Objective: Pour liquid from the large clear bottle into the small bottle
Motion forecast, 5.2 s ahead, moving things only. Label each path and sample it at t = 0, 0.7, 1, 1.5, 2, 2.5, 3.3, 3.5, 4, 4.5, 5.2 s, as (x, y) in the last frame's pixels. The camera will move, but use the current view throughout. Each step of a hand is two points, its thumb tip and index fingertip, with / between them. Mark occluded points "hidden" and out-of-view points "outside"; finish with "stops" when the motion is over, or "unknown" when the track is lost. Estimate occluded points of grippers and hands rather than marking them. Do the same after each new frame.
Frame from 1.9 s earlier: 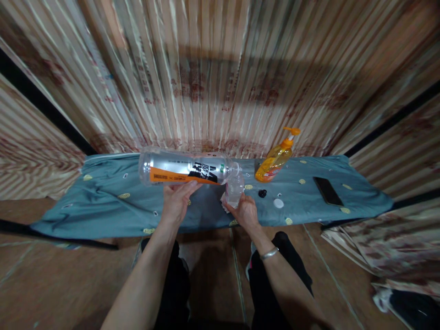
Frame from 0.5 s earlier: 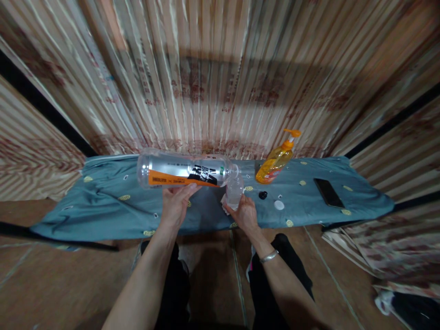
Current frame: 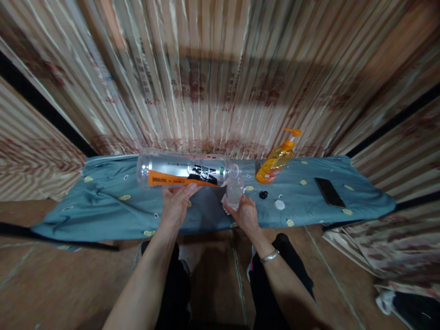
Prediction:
left hand: (195, 184)/(187, 177) (195, 185)/(186, 177) (195, 184)/(187, 178) (195, 184)/(187, 176) (195, 184)/(184, 171) (194, 184)/(182, 172) (194, 185)/(181, 168) (194, 185)/(181, 168) (195, 185)/(183, 168) (195, 185)/(186, 173) (197, 185)/(188, 176)

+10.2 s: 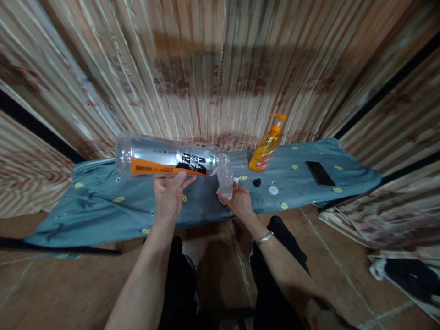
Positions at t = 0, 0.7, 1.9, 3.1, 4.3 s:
left hand: (187, 173)/(175, 165) (196, 176)/(182, 168) (197, 174)/(184, 171) (180, 173)/(172, 174) (182, 175)/(175, 177)

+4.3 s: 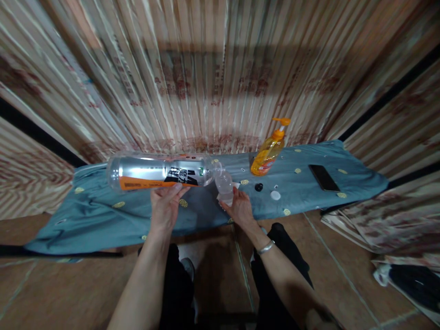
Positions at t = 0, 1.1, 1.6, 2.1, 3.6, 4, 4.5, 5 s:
large clear bottle with silver and orange label: (160, 172) (157, 173) (156, 172) (154, 173) (161, 170) (166, 169) (167, 164) (168, 162)
left hand: (182, 185)/(174, 187) (185, 185)/(174, 182) (187, 186)/(170, 172) (187, 186)/(173, 182) (188, 185)/(176, 186) (190, 183)/(176, 176) (190, 181)/(179, 176) (190, 179)/(179, 171)

